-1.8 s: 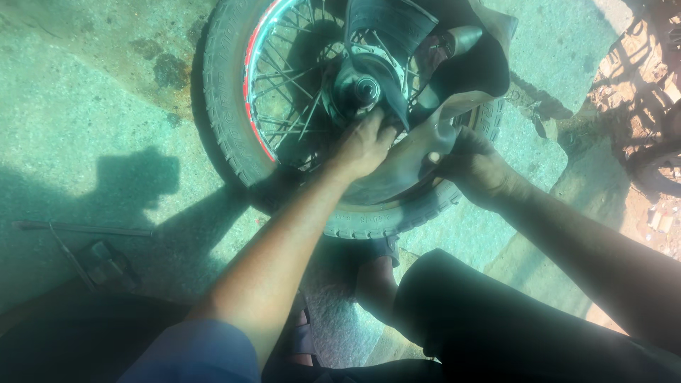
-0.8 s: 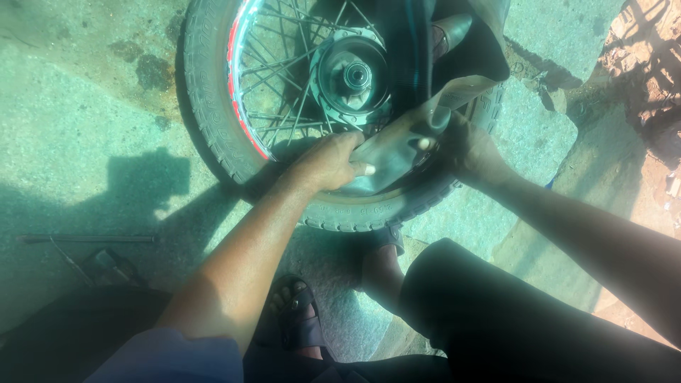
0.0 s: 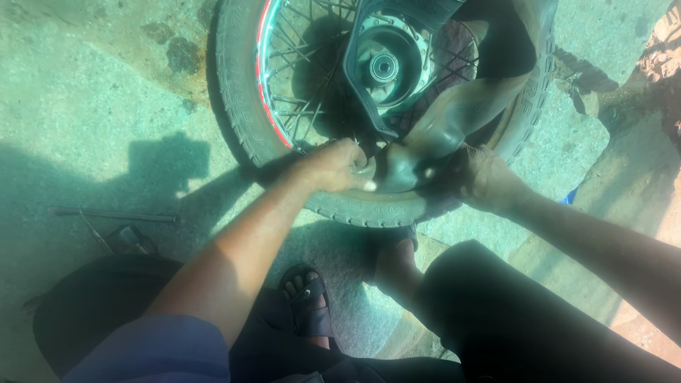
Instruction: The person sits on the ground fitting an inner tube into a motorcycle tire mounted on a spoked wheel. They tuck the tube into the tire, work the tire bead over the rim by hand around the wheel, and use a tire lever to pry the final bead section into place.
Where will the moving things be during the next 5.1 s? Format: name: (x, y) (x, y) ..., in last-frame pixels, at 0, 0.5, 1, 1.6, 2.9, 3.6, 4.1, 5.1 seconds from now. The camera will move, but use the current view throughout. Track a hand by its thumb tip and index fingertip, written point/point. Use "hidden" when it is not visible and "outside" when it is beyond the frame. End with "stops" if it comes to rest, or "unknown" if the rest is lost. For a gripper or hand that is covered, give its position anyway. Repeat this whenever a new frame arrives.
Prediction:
spoked motorcycle wheel with tire: (381, 66) (380, 66) (372, 69) (373, 71) (372, 75) (365, 78) (369, 80) (360, 90)
black rubber inner tube: (458, 110) (451, 115) (440, 123) (443, 125) (459, 96) (452, 111) (462, 117) (450, 72)
left hand: (363, 184)/(355, 165) (365, 190)/(344, 184) (353, 142)/(339, 111) (406, 128)/(404, 108) (440, 157)/(433, 128) (383, 188)/(383, 169) (391, 215)/(366, 196) (349, 216)/(355, 186)
right hand: (432, 176)/(429, 165) (440, 195)/(431, 157) (418, 216)/(412, 182) (481, 133)/(484, 107) (525, 145)/(539, 120) (390, 208)/(403, 186) (395, 225)/(395, 178) (388, 209)/(382, 194)

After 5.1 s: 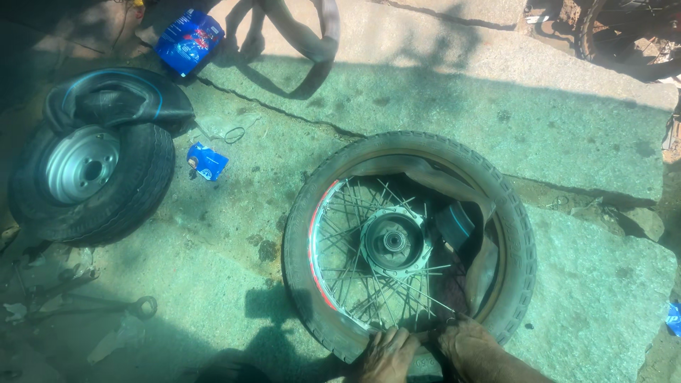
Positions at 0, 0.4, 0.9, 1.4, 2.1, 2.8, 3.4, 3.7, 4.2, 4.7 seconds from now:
black rubber inner tube: (473, 218) (476, 222) (478, 218) (477, 218) (472, 284) (466, 267) (474, 272) (478, 274) (473, 273) (475, 265)
left hand: (409, 365)/(410, 332) (354, 374)/(363, 329) (351, 374)/(371, 331) (343, 356)/(367, 317) (300, 263)/(321, 240) (447, 299)/(439, 297) (459, 336)/(431, 289) (447, 316)/(430, 307) (424, 318)/(410, 307) (406, 378)/(409, 330)
right hand: (451, 355)/(443, 338) (433, 367)/(435, 346) (430, 370)/(423, 338) (434, 363)/(405, 342) (462, 376)/(473, 335) (485, 287)/(495, 275) (474, 287)/(489, 247) (483, 361)/(464, 315) (439, 354)/(460, 340) (440, 379)/(439, 328)

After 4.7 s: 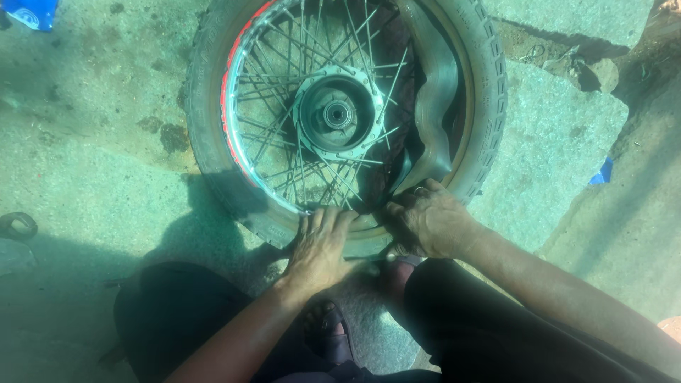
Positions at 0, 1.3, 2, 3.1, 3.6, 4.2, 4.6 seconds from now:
black rubber inner tube: (432, 133) (431, 139) (436, 111) (442, 134) (438, 141) (433, 159) (436, 165)
left hand: (355, 252)/(358, 209) (254, 220)/(275, 196) (302, 259)/(312, 221) (366, 217)/(365, 178) (400, 210)/(386, 187) (369, 218)/(359, 184) (381, 219)/(386, 196)
right hand: (390, 251)/(390, 204) (337, 264)/(325, 219) (433, 133)/(442, 123) (395, 205)/(409, 212) (400, 216)/(410, 215) (387, 238)/(405, 202) (383, 226)/(385, 212)

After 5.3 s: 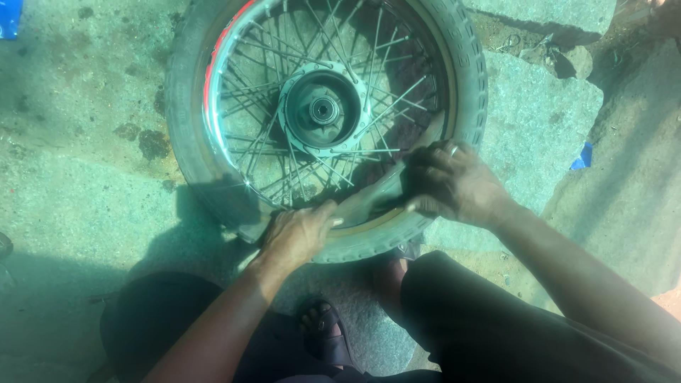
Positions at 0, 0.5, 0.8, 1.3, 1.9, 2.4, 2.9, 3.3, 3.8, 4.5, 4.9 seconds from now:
spoked motorcycle wheel with tire: (323, 111) (328, 110) (327, 110) (333, 107) (339, 105) (342, 106) (336, 107) (339, 109) (333, 99) (347, 102) (338, 106)
black rubber inner tube: (378, 194) (362, 211) hidden hidden hidden hidden hidden hidden hidden hidden hidden
left hand: (328, 221)/(326, 209) (367, 223)/(359, 208) (369, 238)/(364, 203) (383, 262)/(391, 202) (381, 254)/(389, 214) (344, 253)/(376, 211) (359, 253)/(377, 213) (352, 259)/(368, 220) (364, 263)/(377, 200) (338, 243)/(363, 220) (298, 260)/(333, 215)
right hand: (415, 214)/(407, 183) (375, 233)/(391, 214) (391, 231)/(385, 213) (430, 208)/(394, 173) (435, 221)/(406, 201) (430, 209)/(428, 193) (423, 204)/(418, 176) (408, 232)/(389, 211) (428, 216)/(415, 149) (421, 227)/(417, 203) (407, 240)/(383, 212)

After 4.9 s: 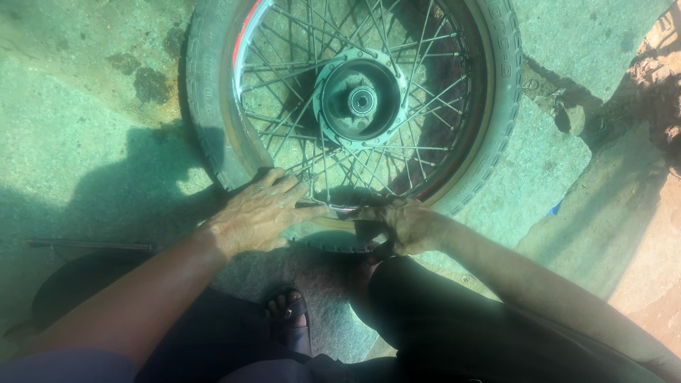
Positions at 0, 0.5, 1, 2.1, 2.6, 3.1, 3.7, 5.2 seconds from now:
spoked motorcycle wheel with tire: (359, 99) (348, 102) (352, 96) (351, 100) (348, 100) (345, 100) (345, 102) (345, 91)
left hand: (282, 245)/(328, 207) (282, 252)/(319, 210) (342, 261)/(360, 196) (277, 235)/(309, 186) (263, 233)/(291, 202) (276, 250)/(294, 185) (337, 258)/(342, 212) (331, 240)/(326, 189)
right hand: (392, 247)/(373, 214) (390, 250)/(364, 219) (393, 255)/(392, 192) (361, 248)/(339, 215) (353, 246)/(330, 219) (370, 258)/(362, 212) (406, 236)/(402, 193) (582, 42)/outside

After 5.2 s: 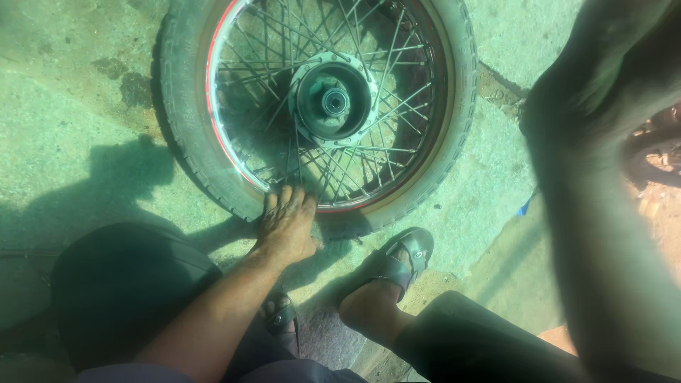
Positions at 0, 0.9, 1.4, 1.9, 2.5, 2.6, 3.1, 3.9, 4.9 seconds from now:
spoked motorcycle wheel with tire: (328, 100) (336, 80) (339, 85) (331, 93) (338, 84) (339, 86) (326, 90) (304, 98) (314, 91)
long metal tire lever: (64, 253) (64, 253) (64, 253) (64, 253) (64, 253) (64, 253) (64, 253) (64, 253) (245, 283)
left hand: (317, 245)/(311, 195) (328, 229)/(339, 191) (336, 204)/(341, 181) (333, 233)/(315, 191) (316, 205)/(318, 177) (320, 224)/(329, 181) (302, 235)/(305, 201) (274, 151)/(243, 124) (206, 105)/(158, 115)
right hand: (537, 51)/outside (380, 230)/(369, 171) (353, 234)/(347, 205) (329, 160)/(371, 118) (338, 189)/(343, 181) (345, 186)/(346, 177) (349, 136)/(373, 102) (300, 145)/(323, 114) (246, 299)/(238, 281)

